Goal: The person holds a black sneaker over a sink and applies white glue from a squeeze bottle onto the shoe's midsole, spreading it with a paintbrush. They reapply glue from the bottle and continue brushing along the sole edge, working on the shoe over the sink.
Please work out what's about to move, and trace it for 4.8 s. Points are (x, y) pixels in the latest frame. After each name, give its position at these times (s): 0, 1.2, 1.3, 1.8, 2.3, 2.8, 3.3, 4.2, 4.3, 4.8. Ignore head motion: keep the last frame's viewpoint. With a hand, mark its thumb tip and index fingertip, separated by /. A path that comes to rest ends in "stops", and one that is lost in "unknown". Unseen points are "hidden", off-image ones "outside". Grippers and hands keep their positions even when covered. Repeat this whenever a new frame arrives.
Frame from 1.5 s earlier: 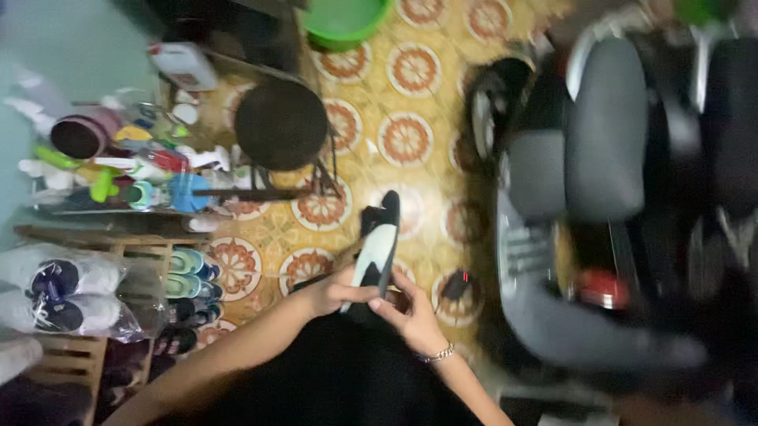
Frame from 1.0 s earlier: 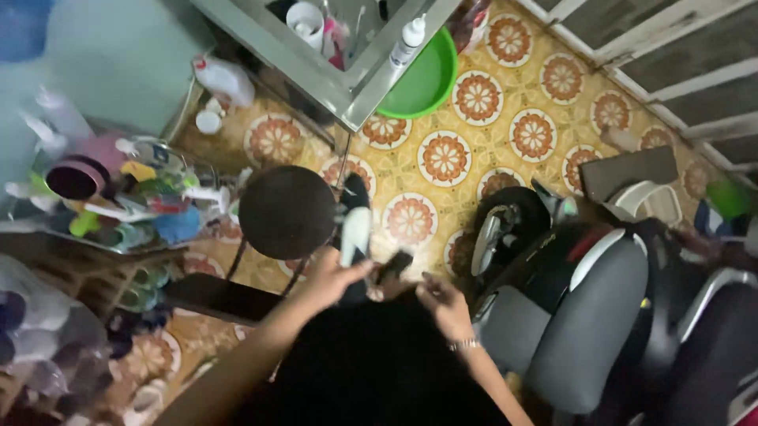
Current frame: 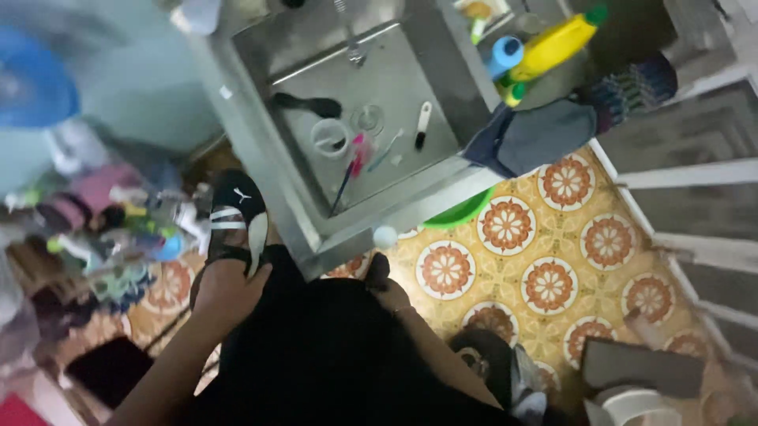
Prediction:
black sneaker with white stripe: (235, 231) (285, 177) (293, 166) (319, 150) (296, 208) (287, 278) (257, 309) (259, 304) stops
white glue squeeze bottle: (384, 235) (384, 235) (384, 235) (384, 235) (413, 279) (353, 353) (348, 394) (309, 375) (306, 372) (307, 368)
left hand: (268, 264)/(247, 277) (258, 207)/(261, 206) (264, 200)/(255, 203) (303, 186)/(318, 168) (291, 213)/(289, 220) (254, 308)/(276, 293) (223, 343)/(257, 329) (219, 345)/(231, 334) stops
right hand: (369, 283)/(378, 276) (384, 232)/(386, 227) (389, 231)/(392, 224) (437, 273)/(468, 263) (392, 278)/(432, 270) (347, 384)/(402, 353) outside/(401, 409) (337, 424)/(366, 397) (333, 420)/(366, 393) (339, 413)/(364, 388)

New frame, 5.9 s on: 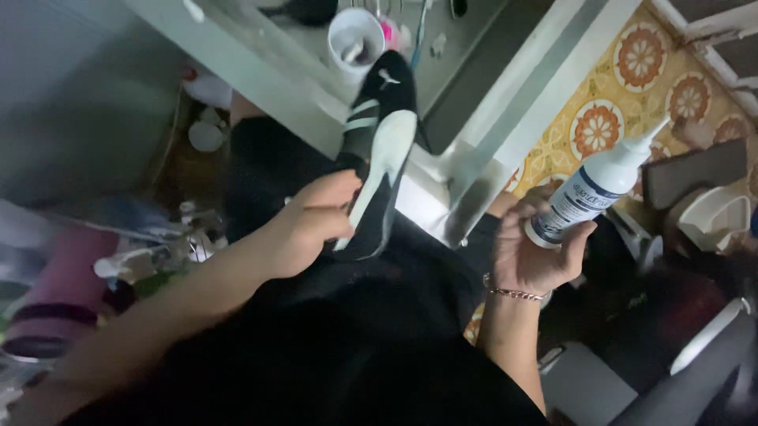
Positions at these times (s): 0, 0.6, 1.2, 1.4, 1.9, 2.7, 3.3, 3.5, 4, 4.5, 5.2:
black sneaker with white stripe: (377, 154) (275, 70) (275, 59) (251, 59) (277, 76) (268, 68) (267, 64) (262, 62) (267, 63) (267, 69) (272, 67)
white glue squeeze bottle: (589, 191) (585, 103) (570, 95) stops
blue paintbrush with orange bristles: (403, 90) (403, 90) (387, 71) (405, 54) outside outside outside outside outside outside outside
left hand: (350, 227)/(379, 209) (275, 146)/(287, 138) (273, 128)/(275, 76) (241, 125)/(272, 62) (261, 141)/(272, 131) (259, 129)/(264, 122) (244, 123)/(265, 114) (239, 122)/(266, 106) (253, 121)/(262, 121) (249, 127)/(258, 124) (268, 115)/(273, 109)
right hand: (598, 233)/(564, 187) (529, 98)/(575, 88) (391, 120)/(397, 115) (410, 94)/(415, 90) outside/(398, 6) outside outside outside outside outside (403, 25)/(414, 10)

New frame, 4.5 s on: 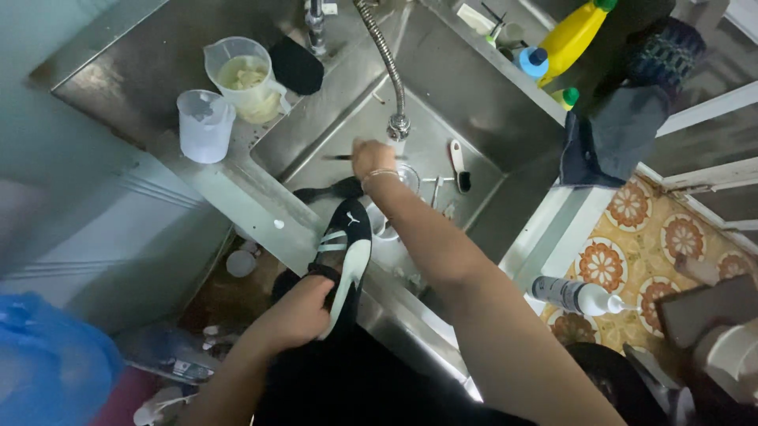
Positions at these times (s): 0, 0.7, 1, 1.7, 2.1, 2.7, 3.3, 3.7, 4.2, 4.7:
black sneaker with white stripe: (345, 260) (351, 262) (379, 282) (436, 352) (465, 387) (475, 399) (473, 395) (470, 392) (398, 314) (342, 261)
blue paintbrush with orange bristles: (355, 157) (444, 193) (464, 266) (604, 414) outside outside outside outside outside (471, 229)
left hand: (329, 308)/(334, 303) (346, 300)/(348, 291) (378, 312)/(372, 308) (429, 394)/(430, 394) outside outside outside outside (398, 363)/(397, 360) (346, 307)/(342, 303)
right hand: (355, 150)/(362, 151) (445, 217)/(452, 204) (478, 271)/(474, 251) (577, 387)/(605, 389) outside outside outside outside (612, 424)/outside (458, 220)/(455, 212)

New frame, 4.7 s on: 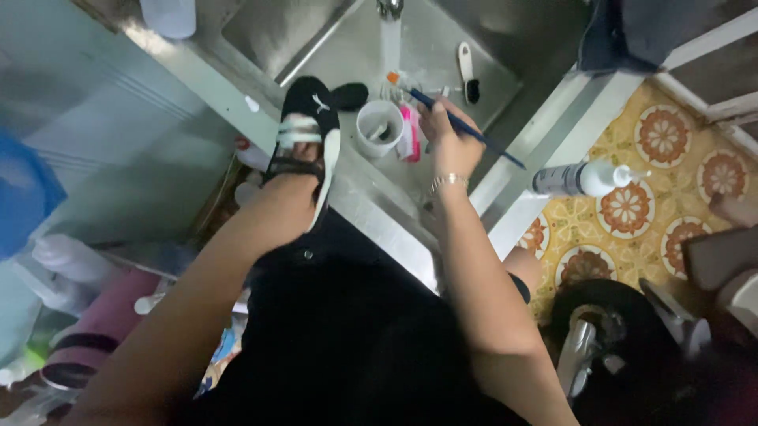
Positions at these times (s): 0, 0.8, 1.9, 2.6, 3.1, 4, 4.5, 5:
black sneaker with white stripe: (307, 144) (305, 147) (306, 152) (371, 200) stops
blue paintbrush with orange bristles: (455, 120) (438, 74) (491, 73) (499, 239) (512, 225) (507, 212) (507, 210) (506, 206)
left hand: (310, 194)/(309, 192) (309, 187)/(310, 188) (309, 181)/(312, 184) (365, 225)/(369, 230) (365, 225)/(373, 229) (364, 197)/(377, 219) stops
right hand: (440, 106)/(439, 100) (427, 62)/(430, 56) (450, 84)/(446, 69) (443, 217)/(464, 219) (418, 213)/(441, 212) (412, 204)/(434, 202) stops

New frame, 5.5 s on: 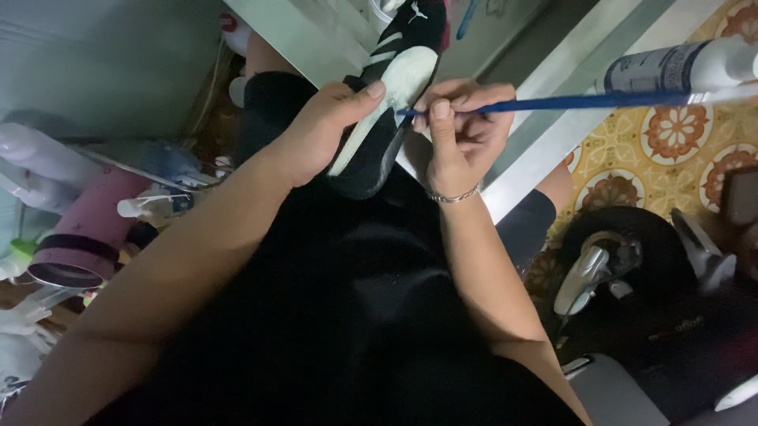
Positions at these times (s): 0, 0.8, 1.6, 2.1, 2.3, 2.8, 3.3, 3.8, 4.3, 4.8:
blue paintbrush with orange bristles: (568, 103) (572, 119) (568, 116) (565, 119) (566, 119) (571, 118) (570, 121) (570, 119) stops
left hand: (377, 84)/(390, 119) (381, 89)/(388, 128) (382, 91)/(393, 131) (378, 88)/(390, 136) (373, 89)/(390, 132) (373, 95)/(391, 132) (370, 96)/(385, 132) (376, 89)/(388, 128) (375, 90)/(389, 126) (375, 91)/(382, 132)

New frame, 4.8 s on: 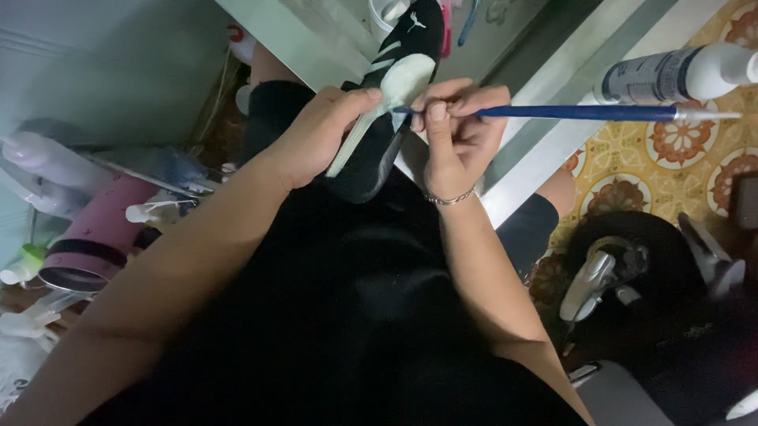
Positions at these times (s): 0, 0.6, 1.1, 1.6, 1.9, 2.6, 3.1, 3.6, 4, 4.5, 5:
black sneaker with white stripe: (387, 102) (387, 100) (387, 101) (386, 100) (386, 100) (384, 102) (387, 102) (324, 26) (323, 13) (324, 12) (331, 16)
blue paintbrush with orange bristles: (566, 111) (568, 97) (571, 112) (572, 106) (571, 109) (570, 91) (580, 84) outside outside (506, 3) (506, 3)
left hand: (373, 93)/(381, 134) (370, 93)/(384, 129) (368, 91)/(384, 126) (369, 90)/(383, 127) (369, 92)/(383, 128) (367, 95)/(380, 129) (368, 93)/(381, 129) (331, 63)/(313, 110) (317, 39)/(298, 91) (314, 45)/(295, 99) (323, 44)/(296, 97)
right hand: (433, 104)/(461, 105) (434, 103)/(461, 105) (434, 104)/(461, 106) (433, 102)/(461, 103) (433, 103)/(460, 104) (425, 111)/(453, 111) (447, 104)/(473, 106) (495, 38)/(516, 30) (470, 39)/(487, 42) (419, 98)/(434, 101) (444, 47)/(452, 53)

